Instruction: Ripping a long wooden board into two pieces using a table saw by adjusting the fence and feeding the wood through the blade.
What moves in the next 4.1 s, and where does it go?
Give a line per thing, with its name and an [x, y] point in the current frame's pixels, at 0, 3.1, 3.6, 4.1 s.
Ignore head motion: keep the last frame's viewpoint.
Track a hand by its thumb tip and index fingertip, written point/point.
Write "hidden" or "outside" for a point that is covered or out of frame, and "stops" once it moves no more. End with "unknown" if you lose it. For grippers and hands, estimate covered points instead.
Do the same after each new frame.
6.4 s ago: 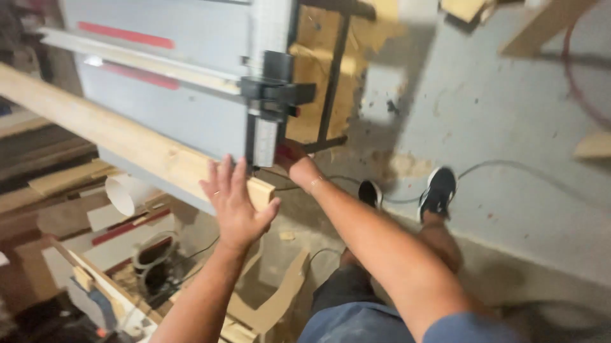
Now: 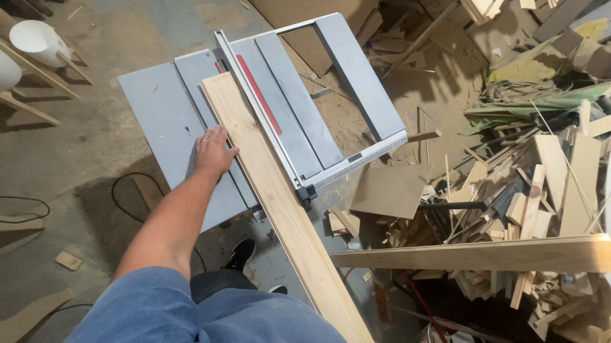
long pine board: [284, 212] [264, 174] [260, 168] [257, 164]

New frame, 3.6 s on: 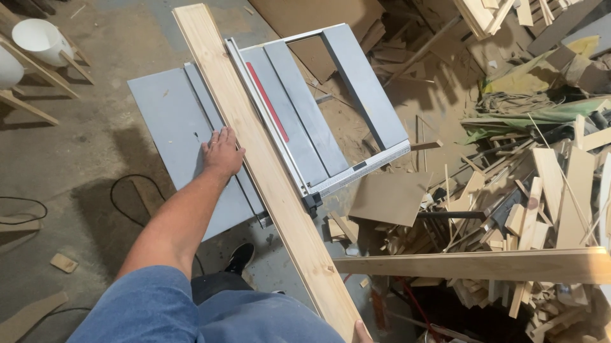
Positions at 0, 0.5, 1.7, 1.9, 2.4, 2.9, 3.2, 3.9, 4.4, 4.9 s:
long pine board: [265, 175] [263, 172] [262, 163] [260, 160] [257, 151] [253, 146] [253, 142] [250, 136] [247, 131] [245, 128]
left hand: [243, 148]/[230, 130] [249, 157]/[234, 135] [252, 164]/[237, 142] [250, 161]/[235, 140] [247, 155]/[233, 135] [245, 151]/[231, 133] [247, 157]/[233, 137] [253, 166]/[238, 145] [258, 174]/[242, 151] [264, 184]/[247, 159]

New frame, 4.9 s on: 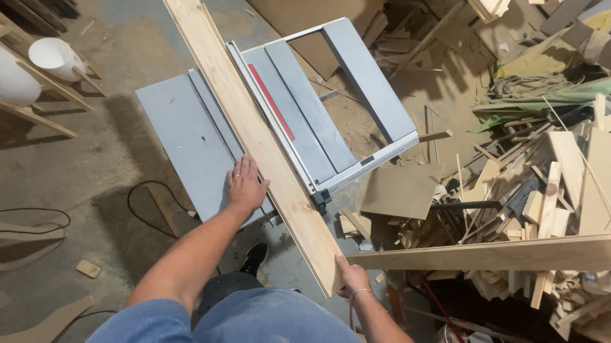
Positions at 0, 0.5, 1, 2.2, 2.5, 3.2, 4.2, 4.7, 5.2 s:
long pine board: [245, 126] [242, 121] [242, 116] [235, 109] [233, 104] [231, 95] [235, 91] [230, 86] [226, 85]
left hand: [267, 180]/[250, 157] [271, 188]/[254, 163] [276, 195]/[259, 170] [309, 243]/[287, 202] [311, 253]/[295, 209] [305, 245]/[293, 199] [300, 224]/[286, 180] [290, 213]/[280, 176] [286, 205]/[278, 177]
right hand: [339, 253]/[340, 273] [336, 248]/[337, 267] [331, 241]/[334, 260] [316, 220]/[327, 237] [311, 215]/[321, 233] [307, 208]/[314, 222] unknown

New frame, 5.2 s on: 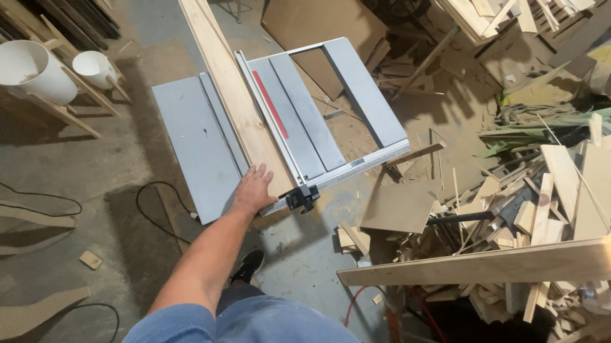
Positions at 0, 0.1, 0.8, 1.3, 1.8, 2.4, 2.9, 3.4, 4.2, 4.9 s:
long pine board: [229, 86] [229, 85] [226, 79] [209, 45] [213, 47] [209, 44] [212, 49] [217, 50] [222, 57] [220, 55]
left hand: [276, 200]/[272, 174] [276, 199]/[271, 174] [274, 192]/[269, 166] [272, 185]/[267, 159] [273, 183]/[266, 161] [271, 180]/[262, 162] [270, 178]/[262, 157] [267, 174]/[260, 152] [263, 172]/[257, 150] [261, 167]/[255, 145]
right hand: [353, 338]/[353, 342] [352, 335]/[352, 339] [306, 214]/[306, 196] [301, 193]/[302, 182] stops

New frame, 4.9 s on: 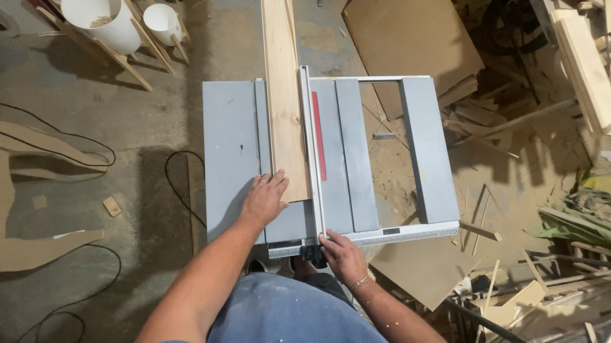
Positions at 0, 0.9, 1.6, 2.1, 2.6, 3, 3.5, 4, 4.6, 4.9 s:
long pine board: [282, 71] [283, 68] [283, 67] [285, 60] [282, 55] [281, 59] [279, 59] [277, 60] [278, 73] [277, 72]
left hand: [285, 204]/[287, 178] [285, 199]/[287, 173] [285, 195]/[286, 169] [287, 193]/[287, 170] [280, 195]/[286, 169] [280, 194]/[284, 170] [278, 195]/[282, 171] [275, 196]/[280, 172] [274, 186]/[281, 167] [272, 185]/[280, 164]
right hand: [323, 249]/[320, 237] [323, 249]/[320, 236] [324, 249]/[320, 237] [321, 132]/[327, 123] [289, 67]/[293, 60] [289, 62]/[295, 50] [290, 63]/[298, 62] [293, 63]/[293, 63] [293, 61]/[290, 60] [295, 58]/[291, 58]

